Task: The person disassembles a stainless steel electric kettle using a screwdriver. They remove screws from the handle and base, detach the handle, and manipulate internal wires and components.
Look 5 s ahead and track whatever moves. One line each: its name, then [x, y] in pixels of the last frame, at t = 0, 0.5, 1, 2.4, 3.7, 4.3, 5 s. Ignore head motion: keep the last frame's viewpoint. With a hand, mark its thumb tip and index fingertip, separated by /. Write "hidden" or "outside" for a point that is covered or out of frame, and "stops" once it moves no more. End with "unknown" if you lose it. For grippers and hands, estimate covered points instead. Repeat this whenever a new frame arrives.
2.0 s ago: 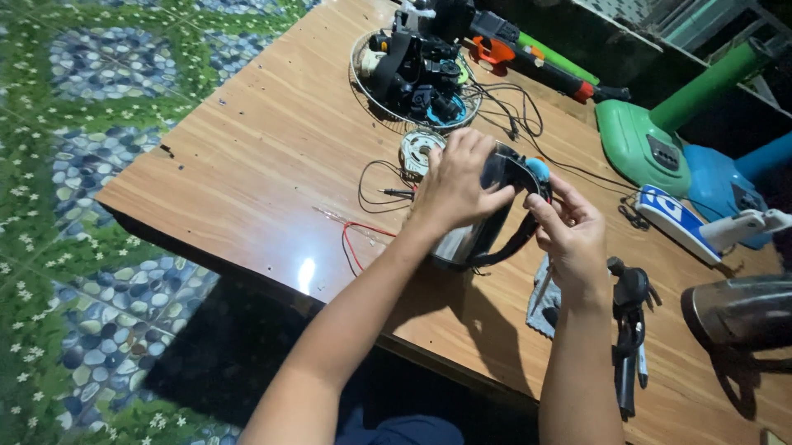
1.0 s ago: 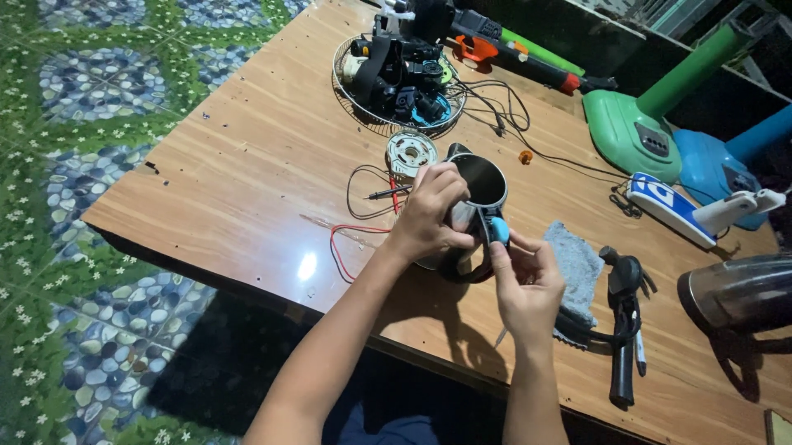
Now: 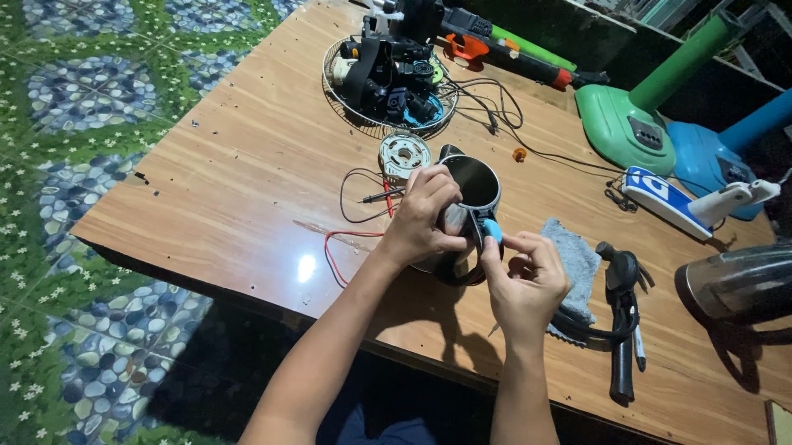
clear-handled screwdriver: [495, 326] [521, 331] [535, 267] [533, 259] [565, 279] [569, 272] [556, 262]
left hand: [473, 236]/[457, 205] [473, 241]/[456, 209] [476, 240]/[457, 209] [477, 241]/[450, 200] [473, 248]/[448, 200] [472, 252]/[450, 201] [473, 244]/[450, 204]
right hand: [493, 239]/[504, 234] [494, 251]/[502, 234] [493, 251]/[495, 219] [499, 246]/[492, 213] [557, 267]/[531, 268] [559, 262]/[564, 259] [543, 247]/[552, 250]

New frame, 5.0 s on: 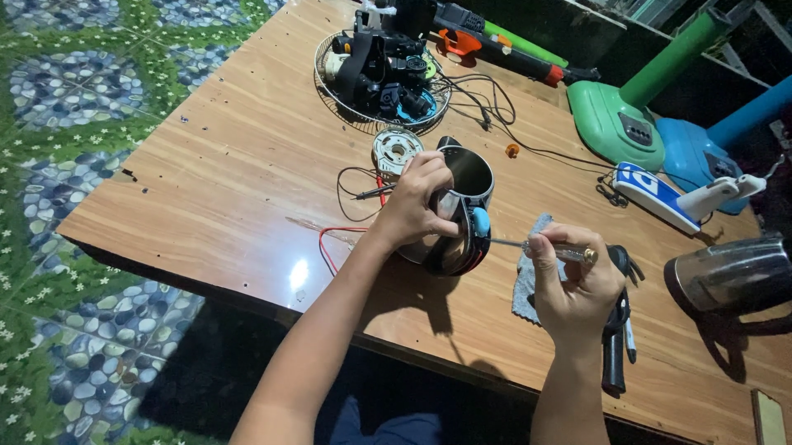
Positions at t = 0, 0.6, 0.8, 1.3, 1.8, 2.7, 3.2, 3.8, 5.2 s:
clear-handled screwdriver: [549, 250] [546, 246] [546, 244] [545, 241] [545, 238] [537, 221] [539, 218] [539, 218] [524, 219]
right hand: [537, 235]/[546, 237] [534, 234]/[550, 226] [532, 232]/[552, 224] [534, 228]/[553, 221] [529, 224]/[563, 206] [529, 233]/[542, 217] [539, 233]/[544, 218] [533, 220]/[561, 222] [525, 225]/[530, 221]

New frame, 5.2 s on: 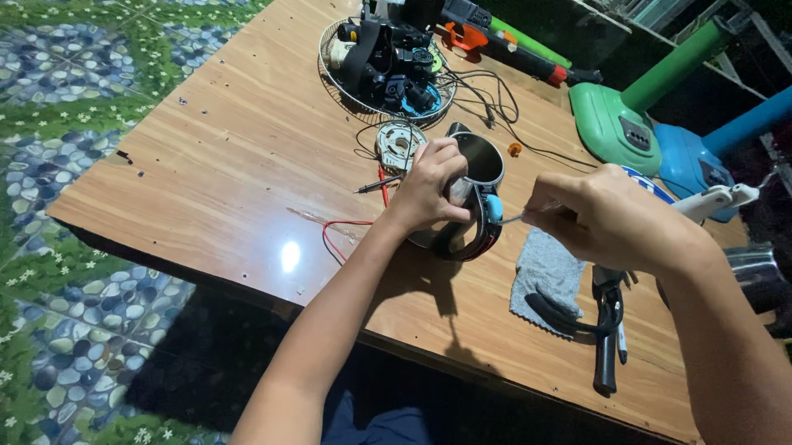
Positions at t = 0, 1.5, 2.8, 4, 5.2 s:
clear-handled screwdriver: [530, 215] [533, 211] [548, 208] [546, 213] [548, 220]
left hand: [467, 219]/[456, 180] [481, 225]/[455, 183] [462, 219]/[454, 180] [467, 224]/[457, 180] [483, 209]/[519, 213]
right hand: [530, 221]/[535, 217] [533, 200]/[551, 194] [540, 214]/[544, 199] [546, 229]/[542, 205] [545, 225]/[553, 205]

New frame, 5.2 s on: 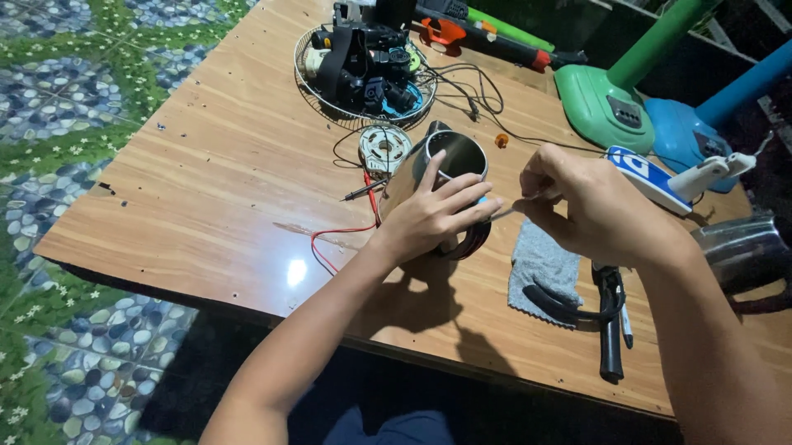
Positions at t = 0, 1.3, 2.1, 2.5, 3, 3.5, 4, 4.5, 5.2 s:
clear-handled screwdriver: [525, 204] [536, 208] [496, 226] [502, 217] [504, 220] [533, 218] [495, 242] [499, 245] [504, 211]
left hand: [464, 199]/[499, 199] [469, 198]/[489, 195] [470, 203]/[488, 195] [472, 205]/[489, 194] [471, 199]/[493, 190] [473, 195]/[493, 188] [471, 201]/[491, 190] [471, 200]/[493, 191] [477, 199]/[495, 178]
right hand: [523, 209]/[528, 189] [529, 232]/[530, 200] [477, 221]/[482, 220] [476, 225]/[482, 223] [478, 222]/[482, 222] [505, 215]/[506, 209] [490, 249]/[491, 237] [487, 249]/[491, 242] [476, 207]/[486, 196]

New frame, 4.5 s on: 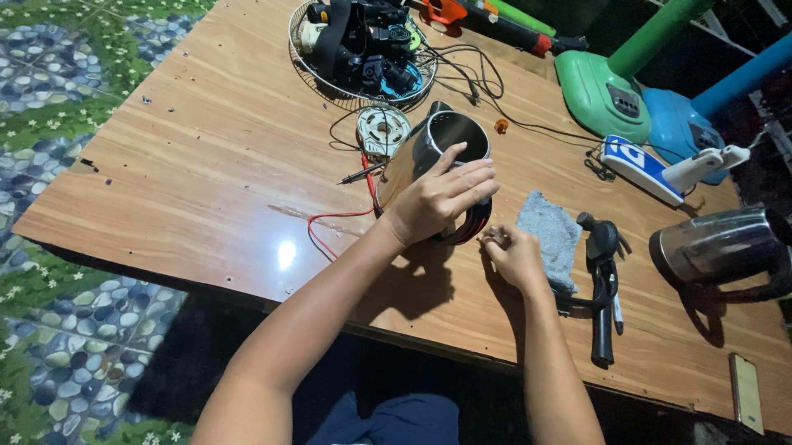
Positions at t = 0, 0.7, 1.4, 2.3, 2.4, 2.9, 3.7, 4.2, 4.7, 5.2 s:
clear-handled screwdriver: [497, 237] [510, 204] [510, 210] [529, 204] [520, 211] [533, 208] [507, 195] [507, 193] stops
small blue switch button: hidden hidden [486, 190] [513, 200] [507, 209] [509, 220] stops
left hand: [478, 192]/[500, 184] [484, 192]/[504, 170] [485, 192]/[490, 149] [469, 198]/[474, 159] [469, 196]/[474, 159] [468, 199]/[487, 160] [464, 200]/[476, 159] [460, 201]/[475, 158] [465, 201]/[487, 153] [466, 197]/[475, 155]
right hand: [485, 241]/[489, 234] [482, 200]/[492, 188] [486, 191]/[495, 195] [511, 203]/[519, 210] [501, 211]/[512, 218] [510, 202]/[518, 195] [487, 209]/[483, 179] [487, 206]/[483, 180] [484, 208]/[482, 182] [488, 206]/[485, 176]

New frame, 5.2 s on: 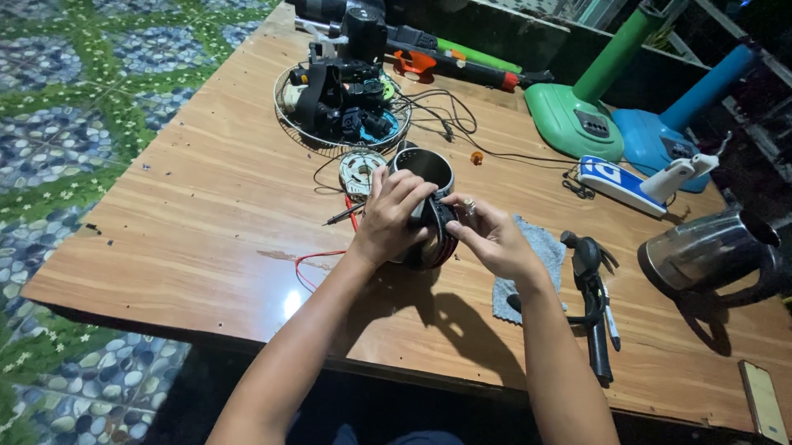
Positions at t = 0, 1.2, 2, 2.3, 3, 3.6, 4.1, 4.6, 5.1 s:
open stainless steel kettle with black handle: [416, 208] [400, 222] [401, 213] [412, 210] [418, 207] [411, 200] stops
clear-handled screwdriver: [469, 210] [452, 289] [454, 281] [456, 256] [459, 217] [452, 253] [456, 274] [449, 273] [443, 274]
left hand: [434, 222]/[435, 184] [420, 258]/[394, 235] [424, 236]/[398, 221] [426, 233]/[408, 207] [430, 239]/[417, 196] [425, 231]/[405, 191] stops
right hand: [451, 228]/[445, 202] [420, 287]/[428, 259] [424, 272]/[432, 253] [435, 258]/[444, 220] [444, 229]/[434, 201] [435, 255]/[427, 245] [432, 251]/[425, 248] [427, 240]/[433, 235] [425, 238]/[421, 237]

